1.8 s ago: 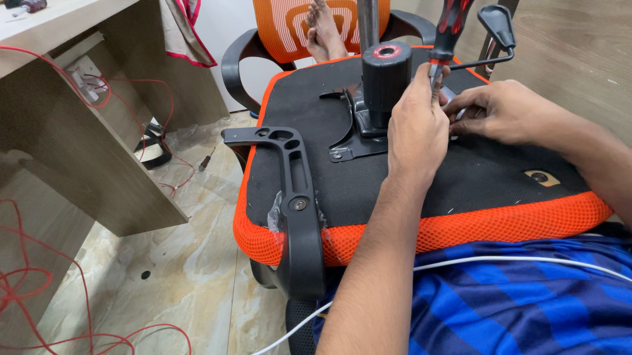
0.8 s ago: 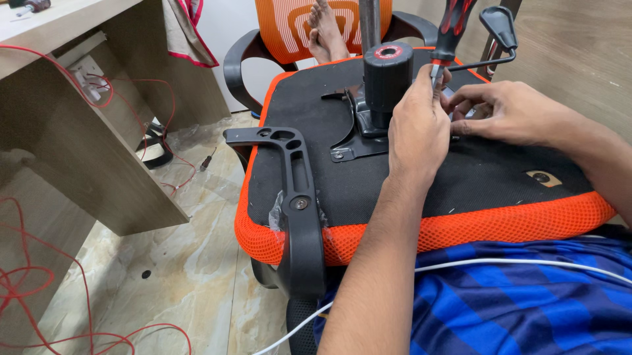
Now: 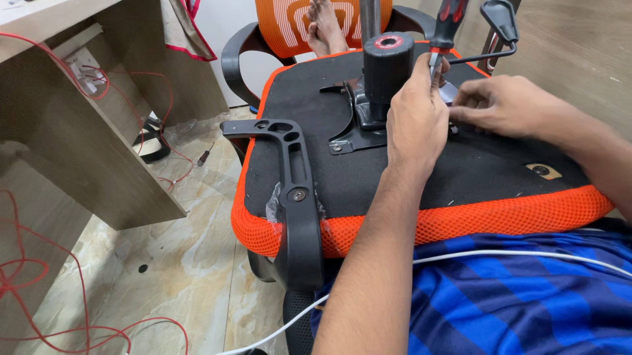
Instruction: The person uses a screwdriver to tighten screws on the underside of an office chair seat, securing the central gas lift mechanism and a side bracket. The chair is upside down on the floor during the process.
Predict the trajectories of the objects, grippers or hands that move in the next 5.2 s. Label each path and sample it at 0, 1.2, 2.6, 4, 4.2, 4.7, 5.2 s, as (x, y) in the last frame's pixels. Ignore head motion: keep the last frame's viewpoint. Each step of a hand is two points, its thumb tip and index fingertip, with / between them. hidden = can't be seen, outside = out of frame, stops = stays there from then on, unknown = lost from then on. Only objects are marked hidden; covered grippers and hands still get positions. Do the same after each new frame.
red and black screwdriver: (440, 44) (439, 44) (446, 41) (470, 38) (482, 34) (477, 30) (484, 31)
left hand: (434, 74)/(442, 64) (433, 78)/(440, 67) (443, 66)/(447, 59) (458, 81)/(456, 62) (434, 99)/(449, 72) (431, 98)/(438, 89) (433, 102)/(442, 91)
right hand: (456, 117)/(460, 110) (454, 129)/(465, 121) (460, 125)/(465, 114) (480, 29)/(462, 26) (496, 17)/(476, 26) (483, 15)/(467, 27) (491, 14)/(477, 28)

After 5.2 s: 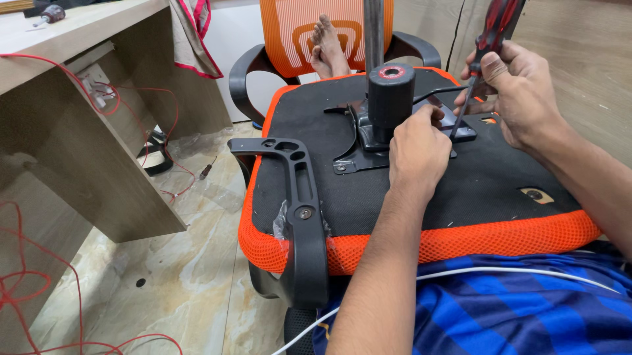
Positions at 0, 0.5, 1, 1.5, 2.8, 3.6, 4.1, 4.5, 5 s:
red and black screwdriver: (478, 65) (470, 73) (457, 77) (459, 75) (465, 77) (468, 74) (466, 78) (461, 81) (461, 82)
left hand: (431, 128)/(440, 117) (458, 125)/(451, 113) (452, 136)/(459, 120) (452, 134)/(455, 112) (460, 124)/(461, 119) (459, 123)/(459, 119) (461, 123)/(464, 116) stops
right hand: (485, 50)/(471, 62) (466, 66)/(463, 63) (473, 76)/(455, 59) (452, 86)/(446, 68) (464, 68)/(449, 52) (465, 70)/(464, 51) (470, 69)/(464, 48) (475, 76)/(464, 61) (468, 74)/(455, 59)

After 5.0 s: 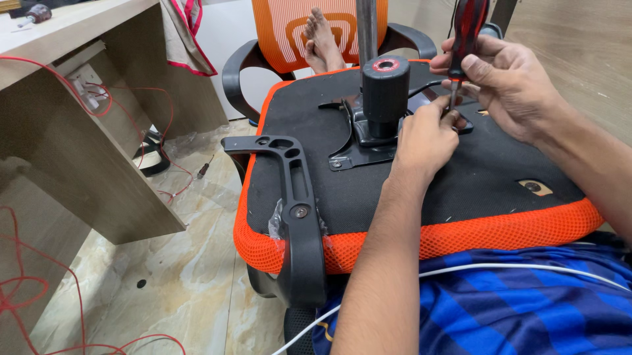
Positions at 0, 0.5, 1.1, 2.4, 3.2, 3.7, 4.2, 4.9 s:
red and black screwdriver: (458, 71) (464, 68) (473, 65) (462, 68) stops
right hand: (464, 62)/(451, 47) (465, 56)/(459, 40) (459, 45)/(481, 27) (470, 55)/(453, 45) (458, 59)/(455, 46) (456, 57)/(455, 49) (464, 57)/(453, 49) (462, 47)/(453, 47)

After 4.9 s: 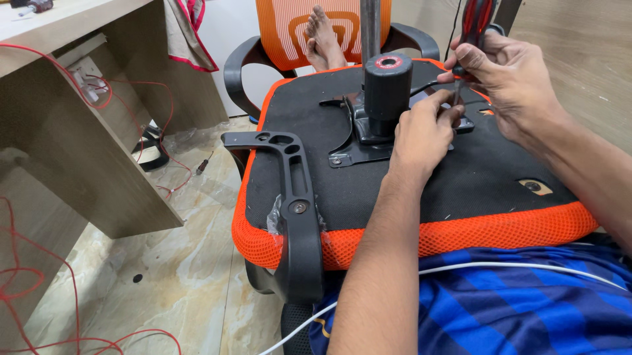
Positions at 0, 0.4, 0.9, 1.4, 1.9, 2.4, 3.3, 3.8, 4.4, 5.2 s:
red and black screwdriver: (463, 68) (459, 70) (456, 70) (456, 71) (461, 71) (462, 70) (488, 60) (416, 75) (344, 86) (341, 93)
left hand: (459, 108)/(459, 101) (457, 107)/(461, 102) (457, 106)/(461, 108) (457, 106)/(461, 108) (459, 109)/(461, 104) (458, 107)/(462, 106) (446, 159)/(429, 142) (339, 145)/(339, 135) (290, 134)/(297, 133) (298, 141)/(311, 148)
right hand: (464, 49)/(454, 49) (483, 44)/(462, 55) (487, 111)/(458, 98) (490, 94)/(467, 80) (472, 46)/(453, 44) (482, 34)/(452, 24) (504, 8)/(500, 22) (438, 32)/(413, 26) (355, 58)/(339, 43) (341, 73)/(329, 50)

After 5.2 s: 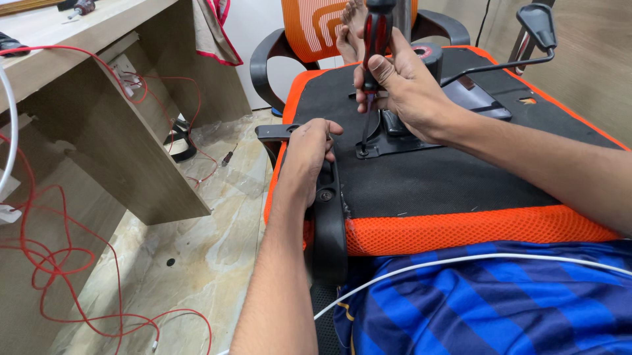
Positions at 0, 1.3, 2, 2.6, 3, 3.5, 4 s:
red and black screwdriver: (372, 79) (372, 75) (369, 76) (360, 80) (357, 75) stops
left hand: (326, 129)/(340, 136) (332, 117)/(344, 126) (372, 121)/(378, 128) (374, 122)/(374, 117) (373, 121)/(360, 115) (375, 122)/(360, 120) (373, 128)/(358, 135)
right hand: (374, 57)/(361, 35) (374, 41)/(361, 52) (379, 36)/(353, 59) (354, 72)/(342, 64) (347, 83)/(352, 68) (353, 80)/(352, 69) (356, 86)/(350, 70)

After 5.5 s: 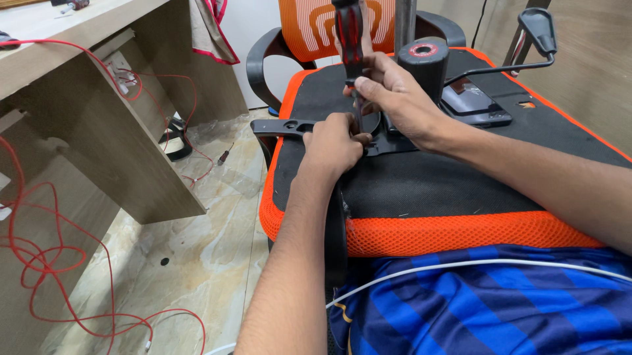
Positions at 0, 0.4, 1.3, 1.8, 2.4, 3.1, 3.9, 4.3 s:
left hand: (370, 138)/(357, 140) (370, 130)/(363, 126) (372, 133)/(363, 128) (371, 137)/(362, 133) (371, 139)/(363, 131) (375, 145)/(360, 126) (370, 144)/(356, 136) (374, 145)/(355, 127)
right hand: (358, 81)/(348, 66) (358, 82)/(352, 62) (357, 87)/(356, 60) (355, 92)/(354, 55) (351, 94)/(350, 70) (355, 96)/(352, 61) (353, 88)/(350, 61) (354, 84)/(351, 54)

